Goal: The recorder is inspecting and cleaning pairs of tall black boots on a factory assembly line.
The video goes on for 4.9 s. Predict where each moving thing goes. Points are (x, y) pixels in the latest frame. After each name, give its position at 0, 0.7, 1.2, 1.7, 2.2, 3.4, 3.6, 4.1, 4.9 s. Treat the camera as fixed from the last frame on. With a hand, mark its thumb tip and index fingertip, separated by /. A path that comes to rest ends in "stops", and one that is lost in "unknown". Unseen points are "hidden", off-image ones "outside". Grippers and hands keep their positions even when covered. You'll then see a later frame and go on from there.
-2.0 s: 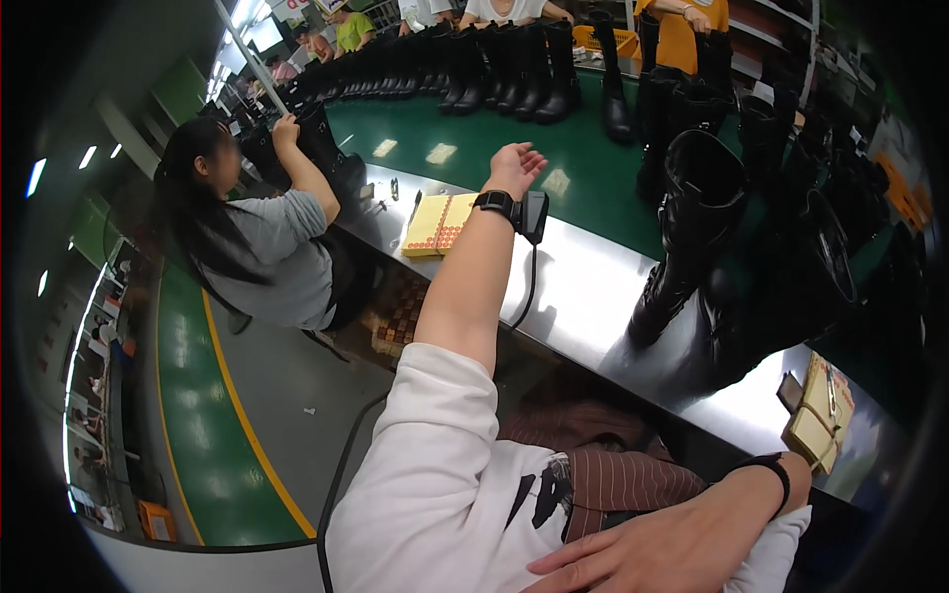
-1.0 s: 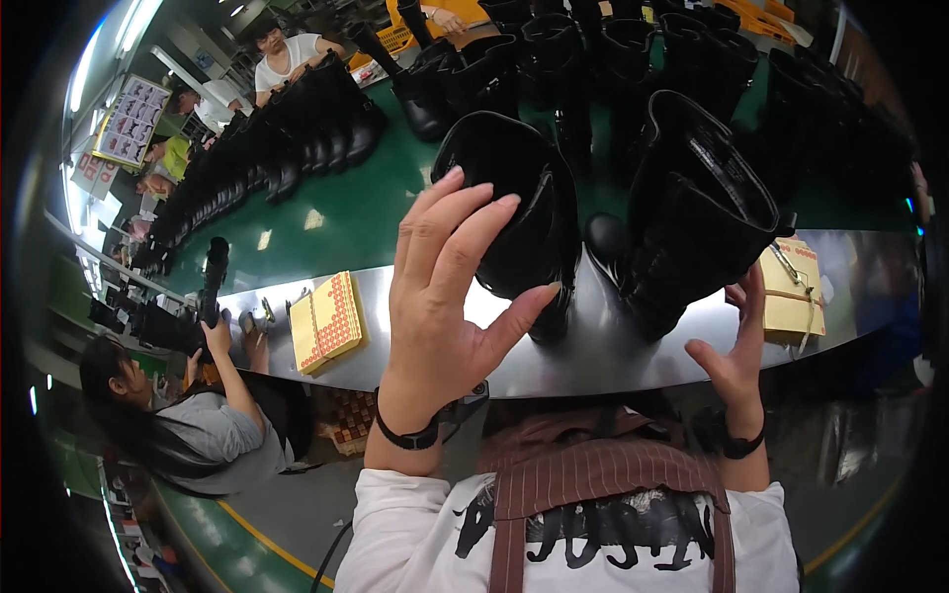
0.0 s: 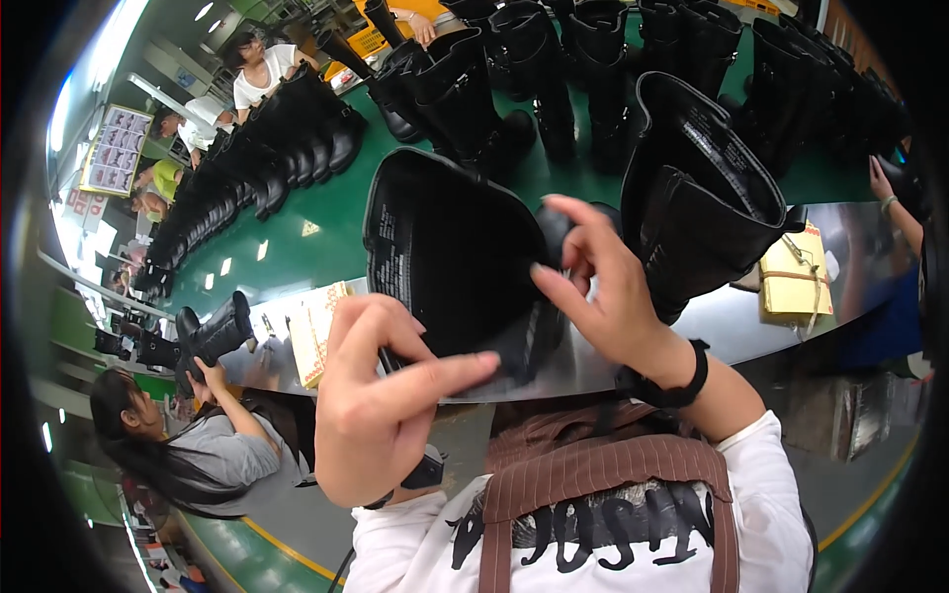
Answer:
tall black boot: (463, 274) (454, 300) (454, 305) (456, 306) (458, 306) (423, 283) (422, 289) (447, 275) (438, 261)
left hand: (435, 390)/(475, 357) (409, 413)/(446, 390) (412, 413)/(430, 406) (405, 421)/(434, 406) (414, 425)/(442, 411) (400, 332)/(343, 325) (422, 317)/(264, 348) (513, 353)/(500, 332) (507, 350)/(490, 314)
right hand: (553, 267)/(560, 222) (525, 272)/(568, 223) (457, 289)/(452, 262) (448, 311)/(443, 257) (454, 316)/(444, 254) (556, 298)/(574, 291) (545, 348)/(553, 336) (523, 348)/(532, 365) (494, 305)/(502, 339)

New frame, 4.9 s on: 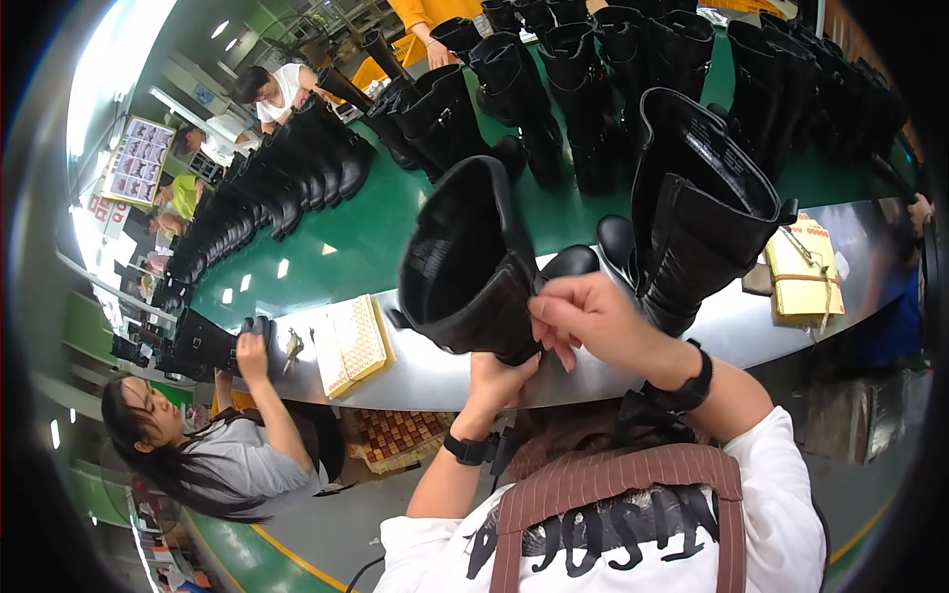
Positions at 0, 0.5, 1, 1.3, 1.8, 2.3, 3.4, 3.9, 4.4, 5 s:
tall black boot: (700, 215) (700, 215) (719, 264) (711, 238) (708, 238) (690, 228) (721, 242) (731, 232) (727, 239) (721, 236)
metal thread snips: (798, 245) (798, 245) (798, 245) (798, 245) (798, 245) (798, 245) (737, 181) (822, 113) hidden hidden
left hand: (540, 357)/(523, 323) (529, 354)/(508, 335) (663, 280)/(640, 217) (654, 258)/(614, 194) (601, 183)/(608, 184) (630, 246)/(601, 176) (666, 214)/(657, 215) (667, 213)/(657, 212) (528, 388)/(486, 391) (650, 333)/(637, 329)
right hand: (536, 307)/(542, 340) (730, 280)/(761, 215) (725, 379)/(767, 359) (731, 335)/(778, 324) (750, 286)/(790, 285) (848, 213)/(853, 209) (755, 207)/(788, 174) (821, 131)/(851, 149) (740, 329)/(748, 269) (664, 347)/(669, 307)

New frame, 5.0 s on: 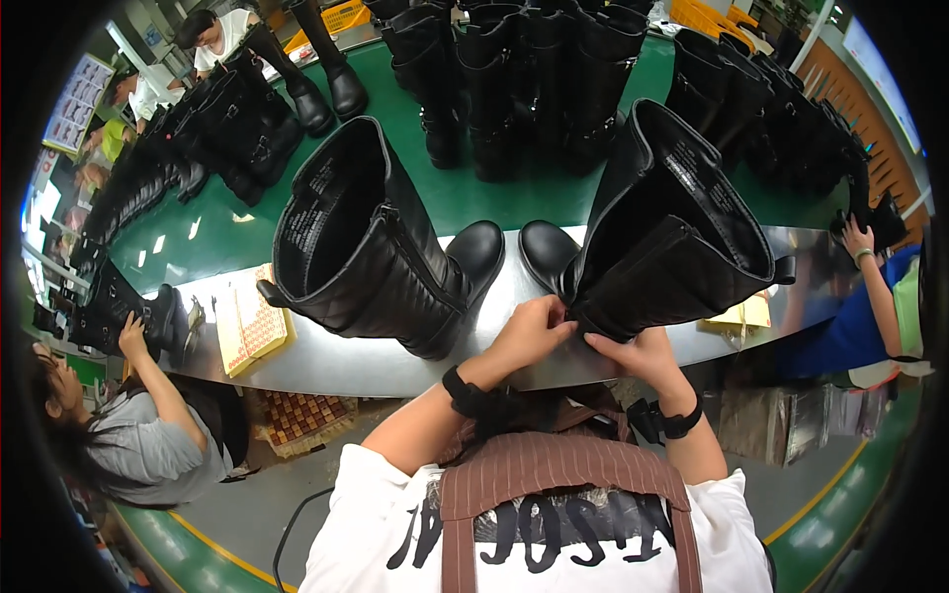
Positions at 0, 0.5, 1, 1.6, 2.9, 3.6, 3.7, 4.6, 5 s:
tall black boot: (378, 249) (378, 249) (378, 249) (396, 247) (511, 158) (476, 146) (497, 155) (708, 272) (658, 243)
tall black boot: (660, 237) (647, 239) (653, 238) (634, 228) (632, 180) (588, 149) (589, 163) (719, 188) (680, 168)
pair of tall black boots: hidden hidden hidden hidden (398, 64) (398, 64) (398, 64) (398, 64) (429, 64)
left hand: (574, 325)/(560, 321) (583, 288)/(581, 327) (608, 244)/(613, 298) (469, 348)/(448, 304) (450, 269)/(492, 250) (439, 280)/(469, 256) unknown
right hand: (591, 342)/(598, 301) (591, 338)/(604, 296) (588, 334)/(599, 298) (573, 330)/(577, 291) (631, 256)/(587, 248) (637, 270)/(586, 252) (636, 276)/(585, 256) (645, 294)/(646, 267) (646, 279)/(661, 248)

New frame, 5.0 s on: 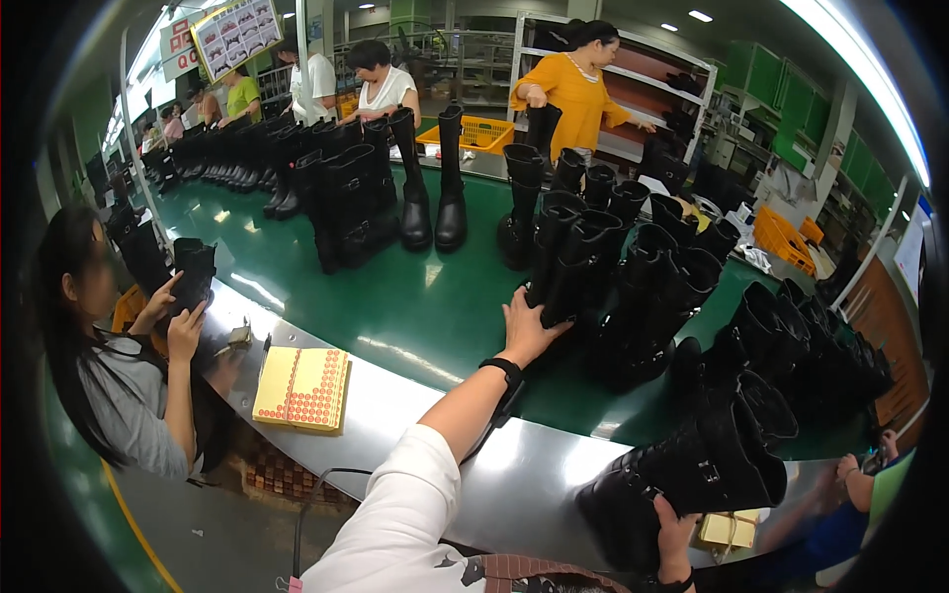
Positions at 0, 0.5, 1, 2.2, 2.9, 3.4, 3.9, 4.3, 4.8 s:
tall black boot: (682, 482) (685, 479) (685, 478) (690, 482) (617, 263) (505, 200) (495, 193) stops
tall black boot: (719, 415) (732, 421) (724, 427) (722, 442) (686, 236) (533, 199) (531, 207) stops
pair of tall black boots: (568, 270) (522, 273) (398, 246) (364, 231) stops
pair of tall black boots: (531, 193) (531, 193) (531, 193) (532, 234) (465, 275) (464, 249) (465, 252) (471, 264) (467, 262)
pair of tall black boots: (655, 308) (655, 308) (655, 308) (655, 308) (655, 308) (655, 308) (655, 308) (627, 302) (667, 319)
left hand: (570, 328)/(549, 307) (525, 310)/(506, 307) (422, 294)/(393, 284) (509, 235)/(491, 240) (453, 305)/(437, 308) (450, 315)/(441, 309) (455, 308)/(443, 297) (469, 314)/(452, 306) (467, 311)/(449, 302)
right hand: (658, 499)/(679, 476) (656, 505)/(676, 480) (649, 511)/(669, 484) (649, 525)/(665, 499) (574, 274)/(579, 275) (492, 259)/(515, 233) (516, 307)/(525, 292) (570, 350)/(570, 339) (584, 337)/(585, 316)

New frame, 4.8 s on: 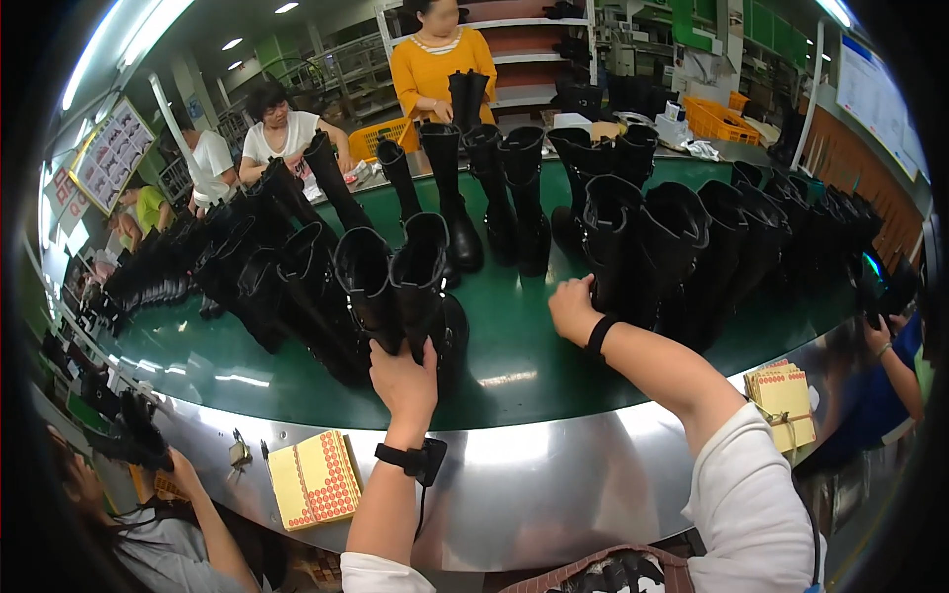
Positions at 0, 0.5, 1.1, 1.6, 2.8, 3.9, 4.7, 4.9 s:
pair of tall black boots: (403, 294) (401, 294) (382, 314) (448, 393) stops
pair of tall black boots: (641, 259) (618, 315) stops
tall black quilted boot: (491, 193) (493, 206) (515, 385) (527, 396) (488, 484) (468, 477) (465, 430) (457, 448)
tall black quilted boot: (526, 197) (527, 211) (591, 422) (671, 470) (715, 431) (687, 433) (659, 441) (659, 441)
small brown cleaning block: (745, 428) (745, 428) (745, 428) (745, 428) (745, 428) (745, 428) (749, 427) (706, 443)
left hand: (428, 340)/(406, 338) (424, 345)/(404, 338) (418, 374)/(394, 361) (562, 468)/(497, 422) (542, 513)/(557, 486) (550, 497)/(539, 479) (537, 500)/(501, 492) (542, 521)/(502, 527)
right hand: (561, 307)/(553, 286) (474, 178)/(485, 159) (570, 358)/(588, 342) (691, 440)/(718, 397) (670, 487)/(651, 467) (665, 464)/(636, 467) (754, 407)/(752, 406) (706, 416)/(700, 423)

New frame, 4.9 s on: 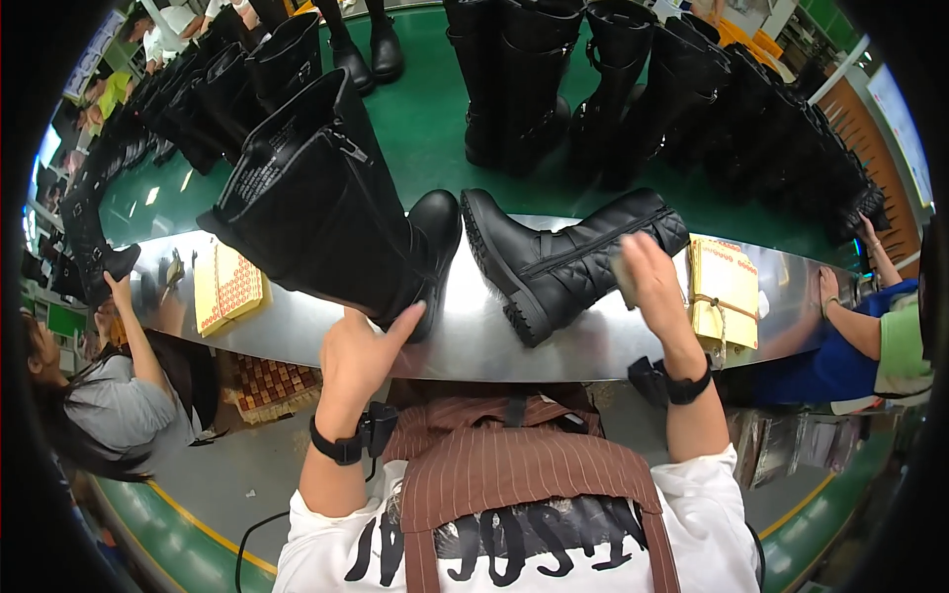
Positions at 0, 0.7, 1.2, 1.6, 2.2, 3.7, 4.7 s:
tall black quilted boot: (334, 208) (336, 211) (336, 211) (336, 211) (332, 215) (492, 340) (417, 102)
tall black quilted boot: (571, 259) (593, 247) (588, 252) (561, 261) (565, 257) (576, 327) (566, 105)
small brown cleaning block: (626, 279) (513, 210) (523, 246) (585, 254) (668, 310) stops
left hand: (418, 315)/(383, 323) (540, 345)/(547, 311) (540, 345)/(546, 310) (534, 348)/(543, 313) (401, 298)/(339, 272) (418, 237)/(452, 225) (367, 250)/(417, 221)
right hand: (629, 244)/(623, 256) (504, 221)/(526, 218) (504, 230)/(528, 220) (577, 258)/(594, 254) (593, 287)/(576, 306) (557, 258)/(539, 214) (631, 253)/(581, 222)

